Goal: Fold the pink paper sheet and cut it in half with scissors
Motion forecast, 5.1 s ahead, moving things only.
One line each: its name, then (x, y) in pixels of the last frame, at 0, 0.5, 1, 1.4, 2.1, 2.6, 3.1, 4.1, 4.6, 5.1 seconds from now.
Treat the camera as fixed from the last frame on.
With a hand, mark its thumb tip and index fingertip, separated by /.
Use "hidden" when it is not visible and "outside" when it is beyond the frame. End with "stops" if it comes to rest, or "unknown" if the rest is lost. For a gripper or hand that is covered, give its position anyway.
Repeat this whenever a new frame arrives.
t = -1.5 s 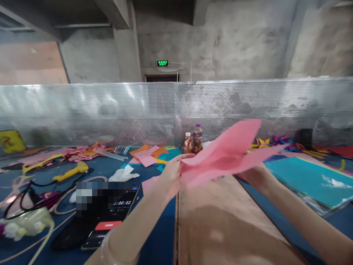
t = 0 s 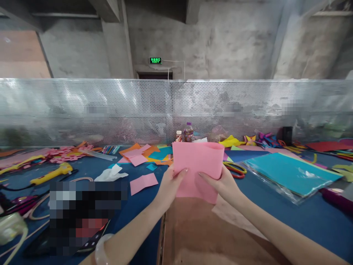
large pink paper sheet: (196, 170) (197, 171) (199, 171) (199, 171) (199, 170) (198, 169) (196, 168) (184, 177) (186, 178) (190, 178)
left hand: (187, 169)/(188, 164) (187, 168)/(189, 165) (187, 168)/(188, 165) (187, 169)/(189, 168) (187, 169)/(190, 169) (187, 168)/(190, 164) (184, 164)/(185, 165) (174, 164)/(174, 166) (174, 165)/(174, 165) (177, 166)/(178, 163)
right hand: (202, 174)/(204, 161) (203, 173)/(203, 167) (203, 172)/(203, 167) (203, 172)/(203, 167) (203, 171)/(202, 166) (202, 172)/(202, 166) (200, 172)/(199, 167) (197, 181)/(190, 178) (200, 174)/(195, 173) (203, 169)/(200, 168)

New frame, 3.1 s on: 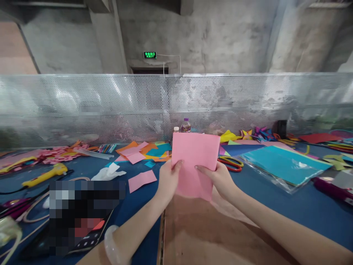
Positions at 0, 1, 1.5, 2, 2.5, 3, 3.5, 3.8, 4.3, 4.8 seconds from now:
large pink paper sheet: (194, 163) (183, 172) (184, 173) (188, 174) (189, 177) (194, 181) (196, 182) (194, 175) (189, 168) (191, 167)
left hand: (182, 160)/(183, 161) (172, 160)/(172, 162) (172, 161)/(172, 161) (175, 162)/(176, 159) (177, 163)/(177, 161) (180, 166)/(180, 166) (181, 167)/(181, 165) (179, 164)/(179, 161) (174, 159)/(175, 157) (173, 158)/(176, 157)
right hand: (199, 167)/(197, 162) (196, 176)/(188, 173) (198, 169)/(193, 168) (201, 164)/(198, 163) (203, 162)/(202, 158) (209, 158)/(209, 156) (214, 154)/(213, 152) (210, 154)/(205, 155) (200, 165)/(194, 166) (198, 172)/(191, 172)

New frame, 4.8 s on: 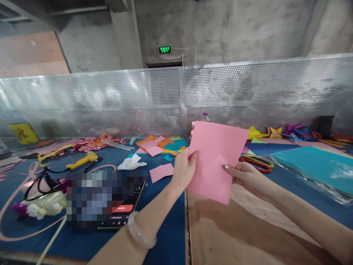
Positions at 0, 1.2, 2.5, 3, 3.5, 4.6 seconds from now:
large pink paper sheet: (216, 161) (211, 158) (204, 150) (195, 147) (198, 151) (222, 160)
left hand: (197, 151)/(199, 150) (194, 149)/(195, 147) (189, 145)/(189, 142) (183, 143)/(184, 144) (185, 145)/(188, 145) (199, 185)/(235, 163)
right hand: (225, 167)/(215, 167) (222, 179)/(211, 179) (220, 180)/(218, 181) (221, 179)/(221, 179) (222, 166)/(227, 173) (234, 158)/(227, 159)

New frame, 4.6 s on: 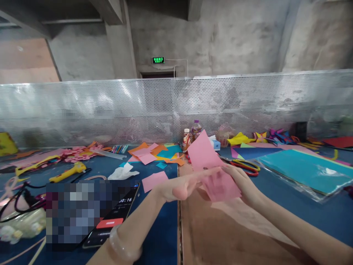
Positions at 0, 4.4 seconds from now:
large pink paper sheet: (212, 168) (171, 159)
left hand: (188, 194)/(223, 170) (188, 176)/(229, 207)
right hand: (224, 165)/(218, 166) (211, 173)/(198, 167)

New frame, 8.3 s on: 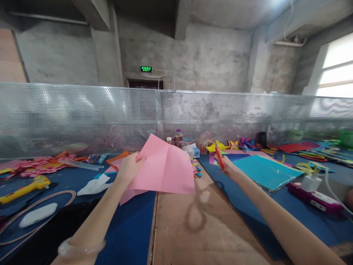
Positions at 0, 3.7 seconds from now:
large pink paper sheet: (163, 169) (189, 125)
red and yellow scissors: (219, 156) (196, 179)
left hand: (144, 157)/(142, 159) (160, 121)/(158, 120)
right hand: (215, 154)/(213, 158) (190, 182)/(190, 183)

